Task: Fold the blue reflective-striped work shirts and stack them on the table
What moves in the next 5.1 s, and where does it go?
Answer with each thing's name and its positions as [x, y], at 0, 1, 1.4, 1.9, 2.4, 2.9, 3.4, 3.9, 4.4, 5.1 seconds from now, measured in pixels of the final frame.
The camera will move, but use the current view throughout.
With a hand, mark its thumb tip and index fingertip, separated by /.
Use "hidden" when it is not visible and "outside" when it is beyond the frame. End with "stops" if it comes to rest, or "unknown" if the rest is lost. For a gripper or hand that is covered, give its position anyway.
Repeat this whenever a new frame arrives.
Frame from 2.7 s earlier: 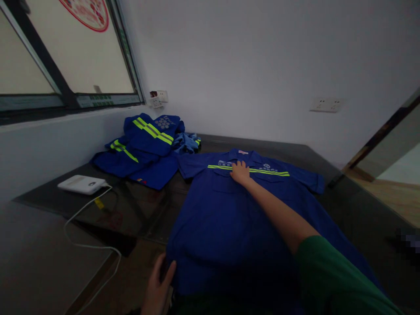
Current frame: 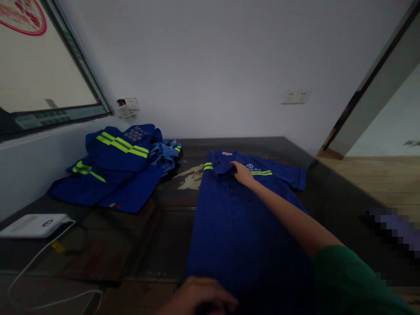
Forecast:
blue reflective-striped work shirt: [243, 219] [242, 191] [241, 194] [241, 195] [241, 200] [243, 204] stops
left hand: outside/[239, 311] [215, 150]/[215, 153] [213, 154]/[214, 156] [210, 152]/[208, 149] [219, 164]/[215, 159] [221, 164]/[225, 164] [223, 179]/[226, 179] [226, 180]/[226, 180] [226, 181]/[226, 180] [226, 184]/[229, 184]
right hand: [236, 174]/[229, 163] [244, 158]/[242, 153] [236, 169]/[242, 157] [244, 181]/[240, 172] [232, 189]/[227, 176] [231, 185]/[225, 177] [229, 180]/[227, 182] [233, 189]/[227, 187] [238, 189]/[230, 186] [240, 191]/[234, 190]

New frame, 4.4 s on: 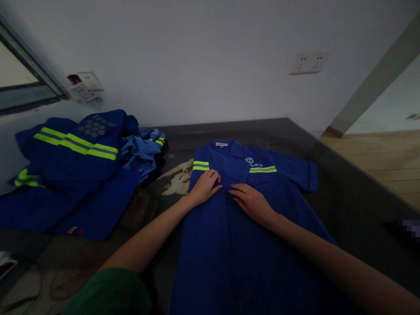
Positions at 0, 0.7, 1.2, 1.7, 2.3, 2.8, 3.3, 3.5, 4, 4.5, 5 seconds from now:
blue reflective-striped work shirt: [241, 215] [241, 216] [241, 216] [241, 211] [239, 209] [236, 203] [236, 202] [236, 203] [236, 204] [236, 206] [235, 207]
left hand: [221, 186]/[221, 184] [221, 191]/[225, 189] [223, 205]/[225, 189] [207, 167]/[203, 160] [202, 158]/[197, 153] [197, 146]/[198, 148] [199, 149]/[197, 149] [198, 147]/[196, 149] [196, 146]/[195, 146] [206, 151]/[201, 148] [204, 151]/[199, 146]
right hand: [236, 197]/[226, 192] [238, 199]/[231, 197] [228, 192]/[220, 187] [229, 197]/[219, 192] [229, 197]/[217, 190] [228, 197]/[217, 189] [227, 196]/[217, 189] [228, 196]/[217, 189] [227, 196]/[217, 189] [227, 196]/[217, 189] [225, 194]/[216, 187]

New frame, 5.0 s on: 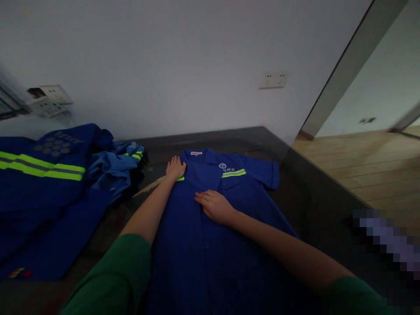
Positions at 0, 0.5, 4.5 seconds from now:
blue reflective-striped work shirt: [215, 219] [220, 236] [200, 212]
left hand: [184, 162]/[179, 157] [184, 184]/[187, 177] [186, 177]/[186, 173]
right hand: [203, 206]/[194, 200] [204, 205]/[194, 200] [252, 228]/[246, 226]

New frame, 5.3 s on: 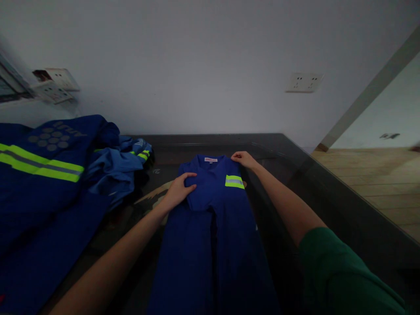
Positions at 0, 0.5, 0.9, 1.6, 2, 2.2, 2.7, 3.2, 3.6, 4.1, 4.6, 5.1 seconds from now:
blue reflective-striped work shirt: [212, 226] [212, 226] [212, 228] [213, 247] [214, 252] [214, 251] [213, 250] [213, 251] [213, 250] [213, 253] [213, 253] [212, 245]
left hand: [195, 186]/[197, 176] [195, 188]/[196, 178] [195, 196]/[196, 185] [205, 213]/[210, 212] [207, 220]/[215, 214] [207, 223]/[213, 216] [205, 222]/[210, 221] [204, 227]/[211, 221] [207, 230]/[212, 228] [210, 232]/[210, 230] [212, 233]/[220, 223] [214, 232]/[220, 223]
right hand: [230, 159]/[229, 161] [226, 162]/[229, 161] [220, 172]/[218, 171] [221, 214]/[215, 215] [222, 212]/[215, 209] [220, 214]/[214, 209] [217, 214]/[217, 211] [218, 212]/[217, 210] [216, 212]/[215, 210] [215, 213]/[213, 211] [218, 209]/[214, 206] [229, 192]/[226, 187]

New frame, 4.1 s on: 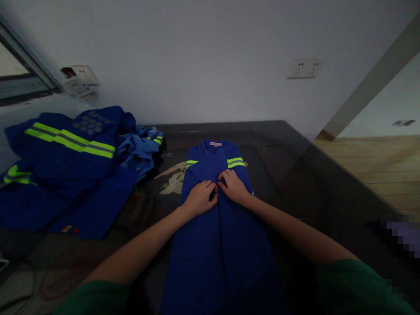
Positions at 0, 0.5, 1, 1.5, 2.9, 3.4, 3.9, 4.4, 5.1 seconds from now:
left hand: [216, 195]/[216, 194] [218, 195]/[224, 189] [220, 195]/[224, 189] [219, 194]/[224, 188] [225, 179]/[226, 174] [223, 181]/[222, 178] [223, 186]/[224, 184] [222, 203]/[226, 189] [222, 205]/[226, 189]
right hand: [220, 183]/[218, 181] [223, 180]/[219, 178] [231, 169]/[229, 165] [228, 173]/[226, 172] [229, 166]/[229, 168] [227, 168]/[231, 167] [225, 175]/[226, 167] [222, 176]/[225, 164] [219, 161]/[227, 153]

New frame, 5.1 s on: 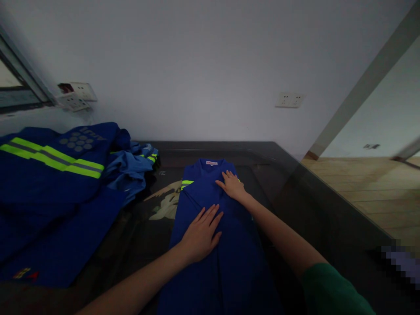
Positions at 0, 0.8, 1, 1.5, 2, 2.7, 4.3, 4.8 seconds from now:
blue reflective-striped work shirt: [215, 227] [215, 227] [215, 227] [215, 227] [215, 227] [215, 227] [220, 222] [217, 238]
left hand: [220, 233]/[225, 214] [219, 234]/[224, 213] [219, 234]/[224, 213] [217, 227]/[220, 210] [219, 266]/[222, 236] outside [191, 203]/[194, 201] [185, 195]/[186, 195]
right hand: [216, 182]/[223, 173] [221, 173]/[228, 167] [220, 173]/[227, 167] [214, 191]/[217, 181] [207, 200]/[209, 185] outside [265, 203]/[256, 193] [237, 193]/[234, 191]

